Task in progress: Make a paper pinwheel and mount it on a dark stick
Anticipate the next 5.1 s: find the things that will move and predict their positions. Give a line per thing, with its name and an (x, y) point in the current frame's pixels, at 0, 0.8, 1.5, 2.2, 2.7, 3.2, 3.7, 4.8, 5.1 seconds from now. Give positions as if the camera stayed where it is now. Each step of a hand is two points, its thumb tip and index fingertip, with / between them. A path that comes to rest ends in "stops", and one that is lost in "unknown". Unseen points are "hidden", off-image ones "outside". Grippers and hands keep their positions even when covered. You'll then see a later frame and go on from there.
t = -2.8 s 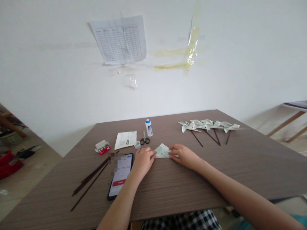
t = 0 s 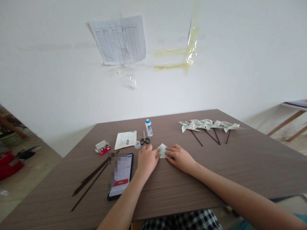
left hand: (158, 154)/(159, 150) (160, 155)/(159, 151) (161, 156)/(160, 152) (159, 156)/(160, 150) (153, 158)/(156, 152) (148, 160)/(155, 154) (146, 158)/(155, 155) (157, 156)/(159, 150) (157, 157)/(159, 150)
right hand: (166, 157)/(165, 158) (166, 154)/(164, 155) (166, 155)/(166, 155) (166, 156)/(167, 154) (167, 156)/(167, 154) (167, 156)/(167, 154) (167, 156)/(167, 154) (171, 155)/(165, 149) (176, 155)/(168, 145)

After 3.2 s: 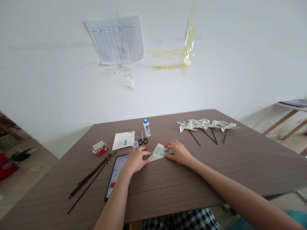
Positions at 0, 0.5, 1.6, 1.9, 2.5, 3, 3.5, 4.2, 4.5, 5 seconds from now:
left hand: (146, 161)/(153, 154) (144, 158)/(152, 155) (155, 157)/(157, 150) (154, 157)/(156, 150) (154, 157)/(156, 150) (156, 157)/(157, 151) (160, 156)/(156, 152) (154, 159)/(156, 151) (150, 160)/(155, 152) (144, 162)/(153, 155)
right hand: (165, 156)/(165, 154) (165, 156)/(165, 155) (169, 155)/(163, 149) (174, 155)/(166, 146) (180, 154)/(168, 148) (169, 151)/(169, 151) (165, 156)/(167, 148) (172, 154)/(167, 147) (175, 153)/(168, 149) (179, 151)/(169, 150)

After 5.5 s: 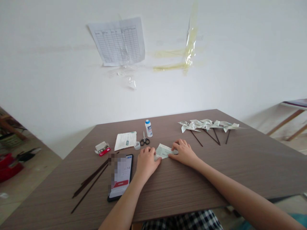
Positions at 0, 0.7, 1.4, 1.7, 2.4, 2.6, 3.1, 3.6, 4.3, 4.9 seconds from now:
left hand: (158, 158)/(156, 156) (160, 158)/(157, 154) (150, 161)/(156, 155) (150, 162)/(155, 155) (150, 163)/(155, 156) (149, 162)/(155, 155) (149, 162)/(155, 153) (149, 162)/(155, 152) stops
right hand: (170, 155)/(171, 151) (170, 155)/(172, 150) (179, 152)/(175, 150) (180, 152)/(175, 150) (176, 150)/(172, 149) (175, 152)/(171, 150) (175, 155)/(170, 150) (177, 154)/(171, 150) (174, 153)/(171, 151) (176, 151)/(171, 148)

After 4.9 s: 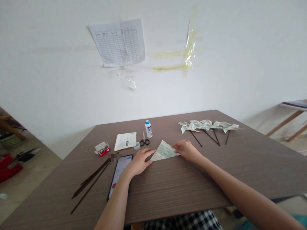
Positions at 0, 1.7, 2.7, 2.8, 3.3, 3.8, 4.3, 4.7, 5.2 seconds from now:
printed paper square: (164, 151) (166, 158) (167, 164) (167, 164) (163, 162) (159, 163) stops
black-handled scissors: (144, 140) (144, 140) (144, 140) (144, 140) (144, 140) (144, 140) (143, 140) (149, 142) (168, 142)
left hand: (149, 161)/(155, 151) (153, 159)/(156, 158) (154, 170)/(157, 155) (152, 165)/(157, 150) (155, 168)/(156, 154) (149, 168)/(152, 155) (149, 169)/(152, 156) (148, 169)/(152, 157) (151, 168)/(152, 156)
right hand: (175, 151)/(170, 149) (171, 146)/(179, 156) (175, 167)/(169, 159) (173, 167)/(168, 159) (167, 168)/(161, 158) (161, 154)/(157, 151) (149, 146)/(145, 143) (157, 143)/(154, 143) (173, 140)/(174, 144)

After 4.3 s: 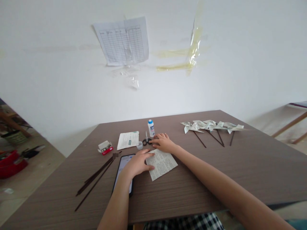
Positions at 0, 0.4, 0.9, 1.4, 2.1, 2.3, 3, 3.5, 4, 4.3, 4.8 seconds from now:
printed paper square: (161, 163) (161, 162) (162, 161) (166, 158) (165, 151) (164, 151) (166, 150) (166, 150) (163, 147) (168, 150) (170, 138)
black-handled scissors: (147, 139) (153, 142) (172, 142) (174, 142) (182, 143) (183, 143) (188, 142) (185, 142) (181, 144) (181, 149) (184, 141)
left hand: (152, 169)/(155, 155) (152, 169)/(155, 156) (154, 168)/(156, 155) (161, 165)/(160, 154) (163, 165)/(159, 155) (162, 162)/(158, 155) (161, 161)/(164, 155) (159, 159)/(162, 159) (156, 152)/(159, 156) (163, 156)/(166, 161) (163, 151)/(162, 149)
right hand: (152, 145)/(148, 142) (161, 142)/(157, 143) (177, 140)/(177, 144) (178, 143)/(176, 143) (184, 147)/(181, 146) (186, 147)/(183, 146) (191, 146)/(191, 145) (188, 148)/(183, 143) (175, 146)/(177, 149) (173, 152)/(176, 148) (177, 143)/(181, 138)

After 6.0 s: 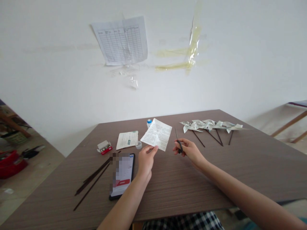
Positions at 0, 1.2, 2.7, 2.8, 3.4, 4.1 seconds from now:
black-handled scissors: (179, 142) (169, 155) stops
right hand: (172, 142)/(174, 143) (165, 159)/(165, 160) stops

